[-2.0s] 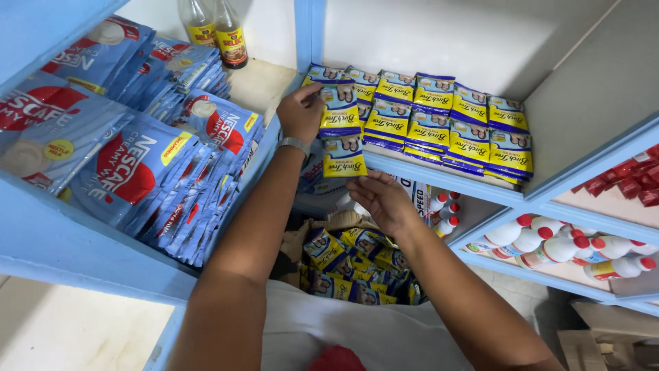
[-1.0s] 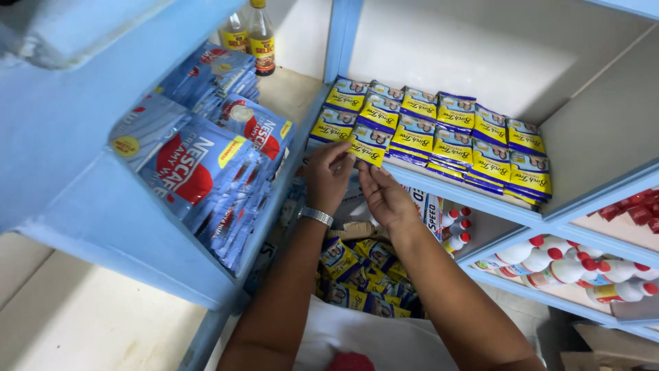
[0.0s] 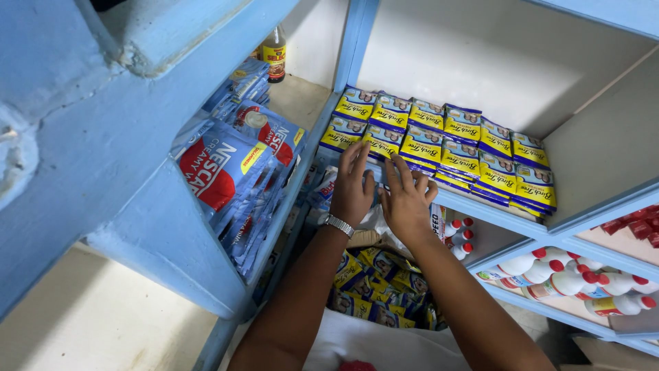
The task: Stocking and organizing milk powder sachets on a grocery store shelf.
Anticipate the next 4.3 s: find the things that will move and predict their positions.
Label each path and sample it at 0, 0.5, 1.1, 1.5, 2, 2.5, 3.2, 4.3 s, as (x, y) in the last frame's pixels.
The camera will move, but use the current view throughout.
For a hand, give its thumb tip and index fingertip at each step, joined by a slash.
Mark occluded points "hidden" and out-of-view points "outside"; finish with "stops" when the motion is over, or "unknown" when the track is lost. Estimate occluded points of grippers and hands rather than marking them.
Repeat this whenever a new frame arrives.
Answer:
left hand: (371, 172)/(368, 144) (373, 171)/(364, 145) (374, 171)/(369, 145) (375, 173)/(371, 147) (373, 172)/(373, 145) (377, 173)/(379, 153) (354, 290)/(351, 287) (359, 288)/(360, 271)
right hand: (381, 192)/(389, 163) (377, 191)/(385, 155) (376, 191)/(387, 153) (378, 188)/(388, 153) (377, 189)/(387, 154) (385, 201)/(390, 165) (385, 311)/(378, 303) (416, 241)/(416, 244)

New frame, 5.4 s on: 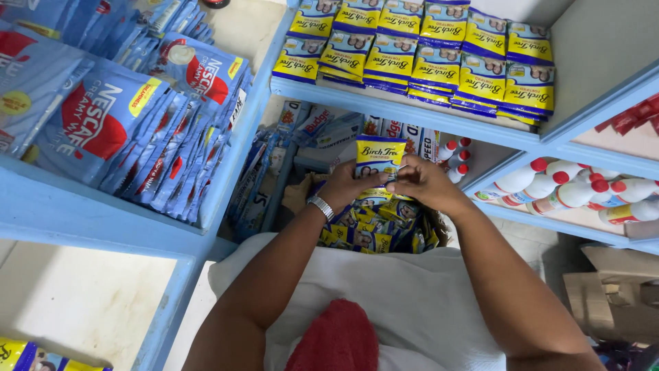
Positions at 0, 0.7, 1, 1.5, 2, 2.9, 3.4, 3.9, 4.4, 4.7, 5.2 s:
yellow and blue Birch Tree twin sachet strip: (378, 168) (377, 181) (369, 174) (375, 153) (378, 144) (371, 99) (330, 63) (310, 53) (302, 50) (302, 45) (301, 41)
left hand: (384, 180)/(381, 173) (351, 145)/(359, 147) (335, 136)/(341, 139) (319, 133)/(328, 131) (316, 128)/(326, 126) (313, 117)/(316, 110) (297, 107)/(300, 103) (294, 105)/(292, 94) (294, 99)/(283, 82) (305, 102)/(283, 84) (316, 103)/(292, 77)
right hand: (391, 191)/(391, 167) (394, 181)/(396, 179) (394, 206)/(385, 193) (421, 157)/(416, 153) (425, 153)/(422, 139) (434, 104)/(437, 76) (379, 27)/(380, 19) (338, 3)/outside (323, 47)/(319, 33) (322, 48)/(317, 35) (313, 52)/(319, 36)

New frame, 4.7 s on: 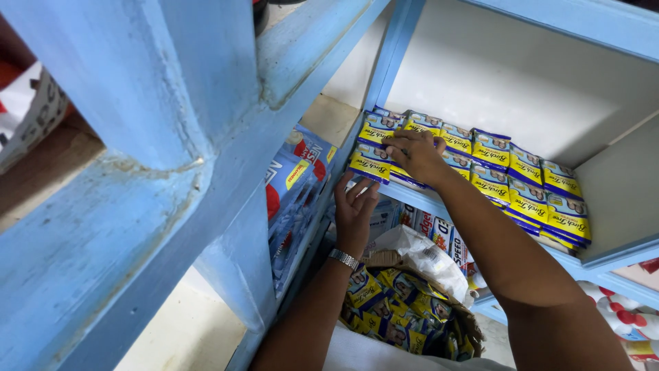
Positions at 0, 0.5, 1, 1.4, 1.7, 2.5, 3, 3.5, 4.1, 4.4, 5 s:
yellow and blue Birch Tree twin sachet strip: (375, 147) (375, 145) (372, 141) (375, 135) (379, 132) (376, 142) stops
yellow and blue Birch Tree twin sachet strip: hidden hidden hidden hidden hidden hidden hidden hidden (414, 312) (423, 293) (422, 271)
left hand: (374, 194)/(351, 174) (383, 197)/(361, 170) (381, 197)/(353, 167) (385, 198)/(363, 166) (385, 199)/(369, 167) (384, 203)/(375, 186) (398, 256)/(397, 245) (381, 319)/(383, 313) (390, 316)/(391, 299) (409, 299)/(394, 295) (421, 287)/(417, 274)
right hand: (389, 153)/(384, 142) (380, 154)/(383, 142) (376, 153)/(383, 140) (380, 145)/(386, 133) (373, 146)/(375, 125) (383, 167)/(386, 136) (417, 306)/(411, 299) (403, 349)/(393, 328) (424, 308)/(422, 293) (431, 296)/(430, 277) (437, 278)/(440, 268)

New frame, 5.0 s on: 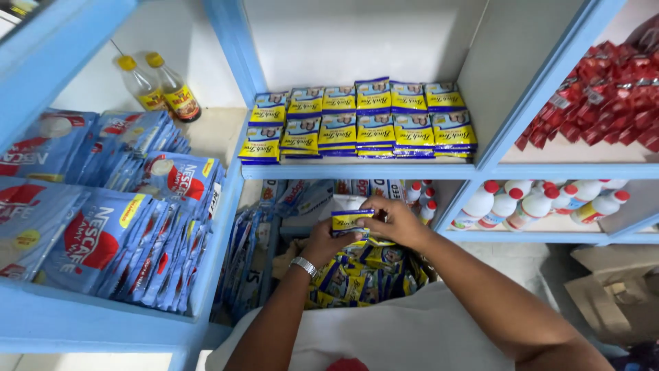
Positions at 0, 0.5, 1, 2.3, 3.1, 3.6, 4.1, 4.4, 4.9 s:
yellow and blue Birch Tree twin sachet strip: (352, 224) (354, 231) (356, 229) (363, 209) (361, 185) (325, 171) (326, 189) (339, 191) (375, 151)
left hand: (359, 237)/(356, 226) (360, 229)/(357, 225) (354, 221)/(353, 222) (350, 237)/(348, 224) (331, 214)/(334, 203) (286, 193)/(289, 184) (277, 193)/(280, 189) (286, 194)/(289, 188) (324, 136)/(322, 132)
right hand: (360, 225)/(362, 215) (359, 225)/(362, 221) (364, 216)/(364, 211) (395, 184)/(398, 181) (407, 155)/(410, 155) (376, 163)/(380, 164) (378, 206)/(382, 206) (391, 207)/(395, 209) (421, 181)/(421, 183)

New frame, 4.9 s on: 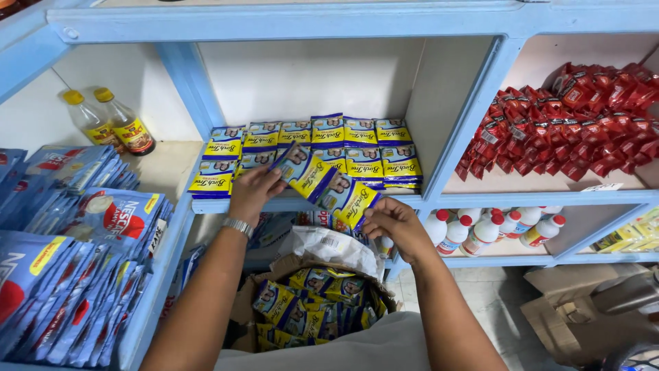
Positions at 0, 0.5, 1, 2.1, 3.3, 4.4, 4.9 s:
yellow and blue Birch Tree twin sachet strip: (325, 185) (355, 166) (369, 164) (398, 155) (399, 147) (404, 142) (400, 141)
left hand: (277, 171)/(277, 167) (318, 142)/(314, 136) (343, 152)/(341, 148) (394, 187)/(388, 172) (394, 176)/(390, 161) (405, 142)/(398, 125) (404, 139)/(396, 124)
right hand: (369, 215)/(369, 217) (385, 199)/(387, 203) (393, 195)/(396, 199) (407, 189)/(405, 191) (399, 189)/(409, 175) (392, 187)/(410, 170) (387, 191)/(408, 172)

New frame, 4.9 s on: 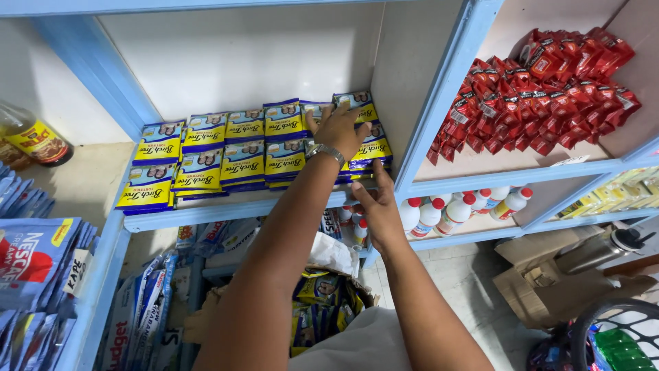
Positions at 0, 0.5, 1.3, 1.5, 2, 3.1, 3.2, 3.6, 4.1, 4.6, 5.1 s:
yellow and blue Birch Tree twin sachet strip: hidden hidden hidden hidden (292, 284) (294, 272) (296, 272) (297, 271) (299, 269) (310, 250) (315, 239)
left hand: (368, 127)/(358, 110) (376, 159)/(366, 134) (271, 253)/(272, 241) (280, 283)/(281, 276) (283, 319)/(291, 314) (291, 288)/(288, 267) (292, 288)/(289, 266) (293, 282)/(288, 265) (292, 281)/(289, 268) (289, 282)/(293, 260) (285, 271)/(291, 258)
right hand: (354, 186)/(374, 163) (355, 186)/(376, 162) (295, 261)/(283, 251) (295, 284)/(282, 277) (306, 293)/(301, 278) (298, 262)/(297, 255) (298, 260)/(298, 254) (305, 250)/(305, 247) (317, 231)/(318, 229) (333, 202)/(337, 197) (349, 189)/(354, 190)

